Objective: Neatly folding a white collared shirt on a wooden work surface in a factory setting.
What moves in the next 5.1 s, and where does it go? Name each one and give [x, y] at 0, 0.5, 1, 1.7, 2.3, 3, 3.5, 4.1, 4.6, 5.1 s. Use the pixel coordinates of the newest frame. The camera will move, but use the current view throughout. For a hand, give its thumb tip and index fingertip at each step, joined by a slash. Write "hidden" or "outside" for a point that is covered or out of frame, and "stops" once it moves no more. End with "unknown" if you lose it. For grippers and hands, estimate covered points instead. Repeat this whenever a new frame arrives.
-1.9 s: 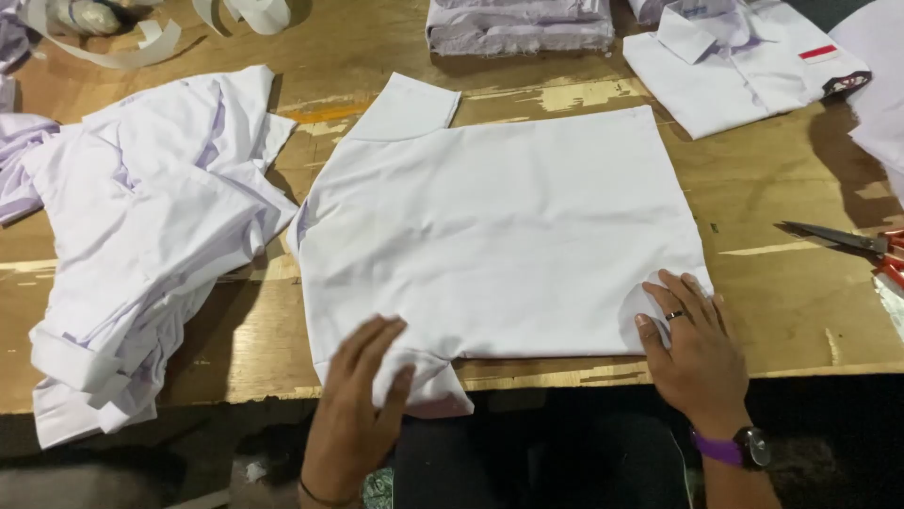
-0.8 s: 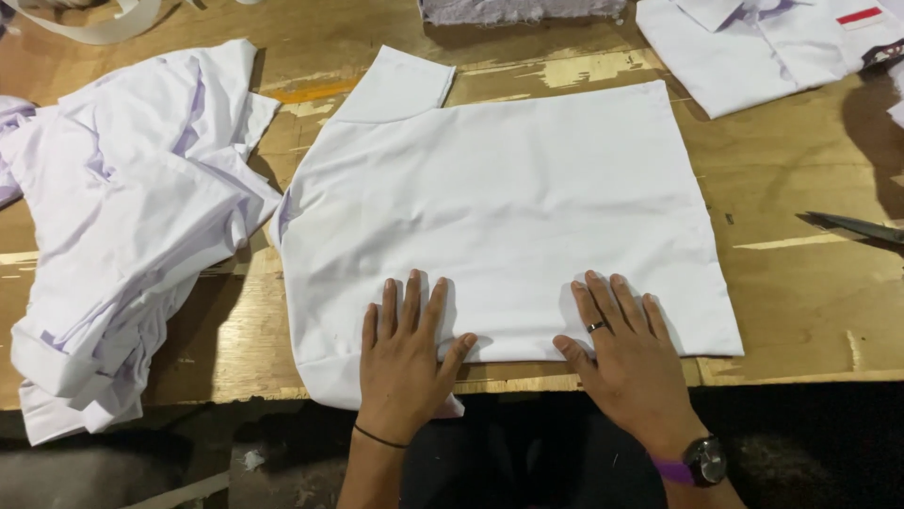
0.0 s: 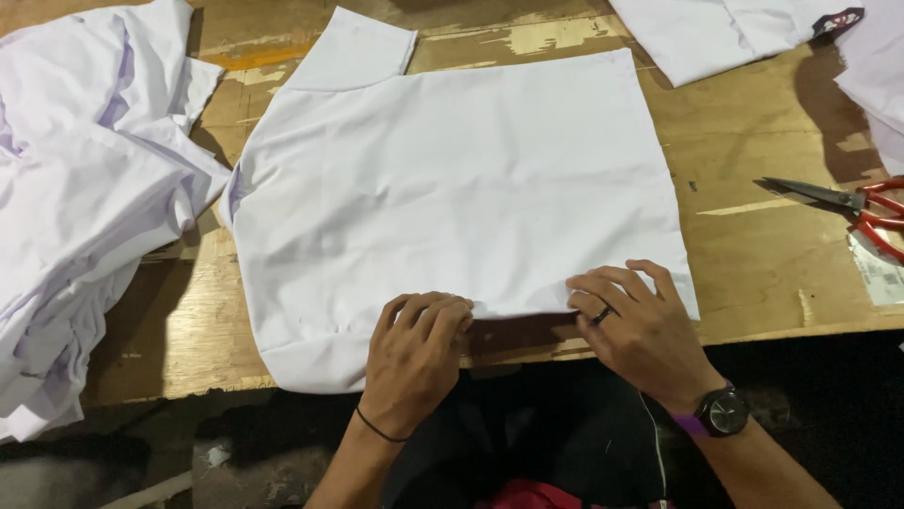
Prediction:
white short-sleeved collared shirt: [455, 198] [451, 193] [459, 197] [464, 214] [460, 215] [455, 209] [455, 203] [462, 179] [466, 179] [454, 173]
left hand: [461, 314]/[468, 310] [430, 382]/[442, 313] [432, 360]/[434, 320] [332, 422]/[319, 391] [271, 452]/[298, 434] [260, 371]/[260, 366] [257, 291]/[264, 286] [262, 176]/[269, 166] [278, 169]/[279, 169] [200, 191]/[199, 152]
right hand: [577, 307]/[573, 299] [645, 291]/[640, 282] [669, 334]/[653, 288] [687, 361]/[668, 324] [689, 351]/[684, 333] [710, 341]/[701, 326] [703, 330]/[701, 315] [681, 175]/[680, 173] [676, 175]/[673, 174] [658, 197]/[669, 169]

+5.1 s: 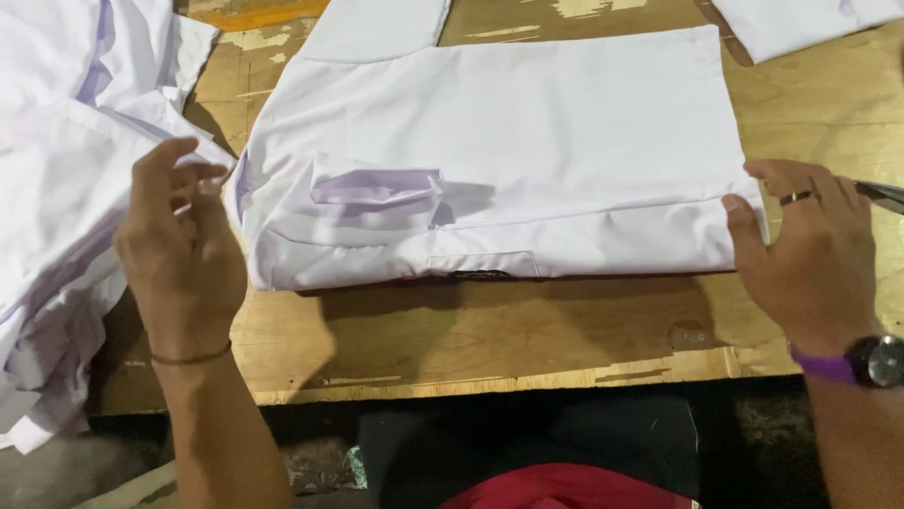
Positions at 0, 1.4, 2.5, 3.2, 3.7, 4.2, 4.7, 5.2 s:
left hand: [198, 191]/[195, 144] [255, 270]/[260, 286] [251, 272]/[253, 289] [250, 274]/[252, 291] [253, 278]/[254, 292] [339, 270]/[306, 247] [394, 265]/[326, 223] [383, 282]/[317, 234]
right hand: [735, 201]/[752, 168] [405, 328]/[391, 263] [689, 219]/[690, 213] [755, 225]/[761, 209] [744, 215]/[802, 280] [684, 241]/[711, 202] [661, 255]/[701, 205] [700, 259]/[740, 210]

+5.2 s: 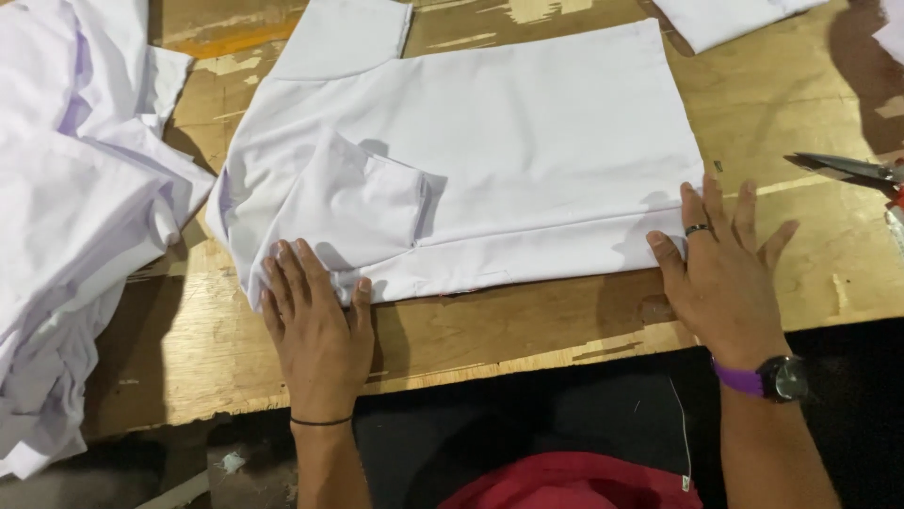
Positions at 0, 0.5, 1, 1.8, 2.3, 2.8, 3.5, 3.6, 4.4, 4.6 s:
left hand: [362, 283]/[295, 243] [344, 146]/[310, 119] [288, 139]/[299, 127] [302, 284]/[256, 255] [341, 228]/[288, 185] [346, 230]/[282, 193] [371, 173]/[333, 143] [372, 174]/[333, 144] [426, 208]/[388, 152] [397, 226]/[353, 180]
right hand: [656, 233]/[689, 185] [395, 244]/[390, 190] [391, 245]/[396, 185] [392, 258]/[387, 203] [385, 258]/[384, 204] [384, 257]/[386, 204] [445, 221]/[454, 161] [489, 207]/[498, 148] [543, 190]/[571, 127] [528, 229]/[550, 168]

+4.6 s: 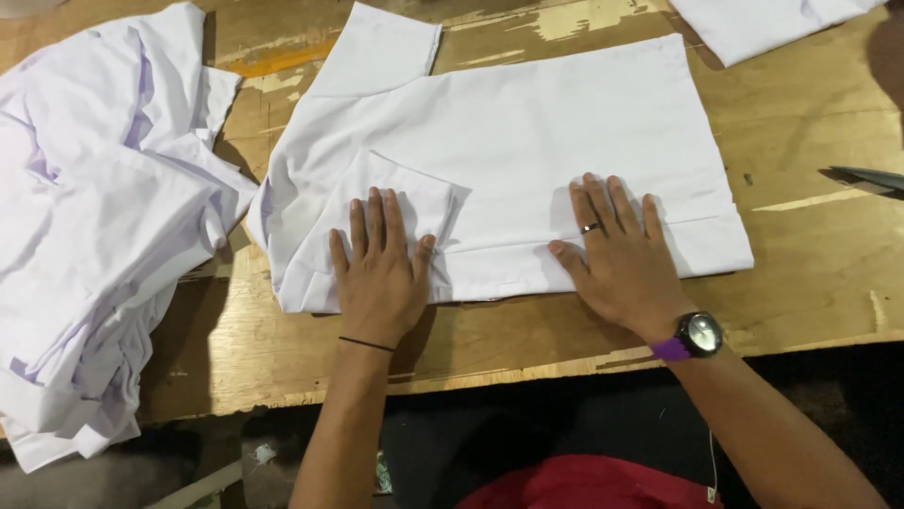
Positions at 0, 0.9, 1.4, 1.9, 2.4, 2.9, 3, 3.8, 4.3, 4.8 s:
white short-sleeved collared shirt: [494, 184] [496, 182] [496, 187] [500, 205] [499, 204] [498, 202] [499, 204] [499, 193] stops
left hand: [428, 237]/[387, 192] [342, 238]/[287, 215] [299, 250]/[295, 268] [275, 327]/[281, 329] [278, 303]/[276, 302] [294, 276]/[278, 334] [309, 257]/[277, 312] [386, 267]/[355, 220] [455, 281]/[417, 230] [459, 283]/[402, 232]
right hand: [555, 244]/[577, 184] [654, 233]/[658, 228] [668, 229]/[718, 265] [705, 324]/[697, 297] [718, 268]/[718, 259] [713, 256]/[716, 227] [713, 255]/[716, 228] [732, 242]/[732, 237] [536, 290]/[555, 237] [676, 248]/[710, 202]

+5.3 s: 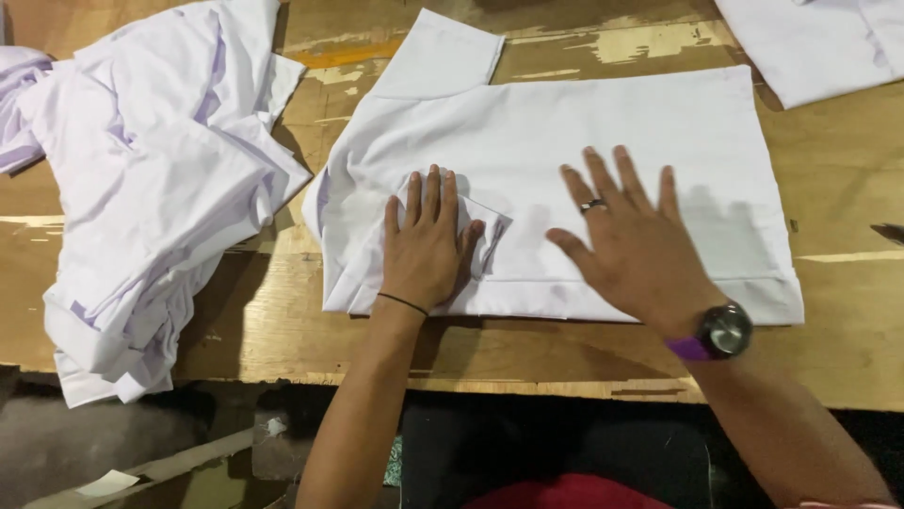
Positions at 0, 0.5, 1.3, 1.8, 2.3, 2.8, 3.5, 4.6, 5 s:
white short-sleeved collared shirt: [548, 198] [548, 198] [543, 191] [552, 212] [549, 213] [549, 214] [543, 212] stops
left hand: [478, 221]/[449, 173] [380, 79]/[353, 50] [354, 60]/[364, 60] [344, 113]/[343, 119] [360, 174]/[364, 177] [368, 181]/[363, 181] [385, 150]/[376, 142] [394, 145]/[386, 125] [461, 169]/[431, 137]
right hand: [548, 228]/[565, 164] [692, 84]/[706, 64] [720, 76]/[720, 79] [731, 121]/[729, 119] [741, 137]/[722, 138] [744, 152]/[728, 124] [457, 99]/[467, 81] [453, 255]/[472, 230] [443, 265]/[450, 215]

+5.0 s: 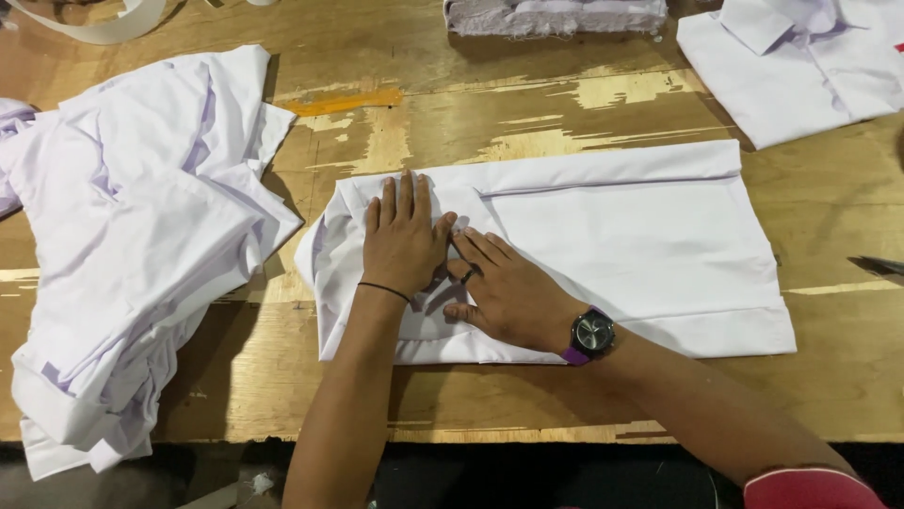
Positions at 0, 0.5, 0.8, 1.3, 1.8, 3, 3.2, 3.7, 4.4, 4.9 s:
white short-sleeved collared shirt: [540, 257] [540, 257] [540, 257] [540, 257] [540, 257] [540, 257] [544, 265] [566, 271] [579, 258] [568, 254]
left hand: [455, 213]/[423, 181] [458, 206]/[426, 168] [460, 211]/[427, 180] [459, 218]/[426, 183] [449, 219]/[423, 179] [440, 236]/[404, 185] [461, 262]/[417, 227] [464, 197]/[445, 171] [563, 110]/[562, 92] [439, 69]/[428, 42]
right hand: [441, 311]/[445, 259] [495, 224]/[511, 177] [574, 191]/[606, 160] [541, 167]/[567, 135] [648, 155]/[670, 125] [661, 158]/[670, 129] [693, 162]/[694, 160] [768, 232]/[788, 248] [736, 426]/[737, 408] [767, 325]/[770, 337]

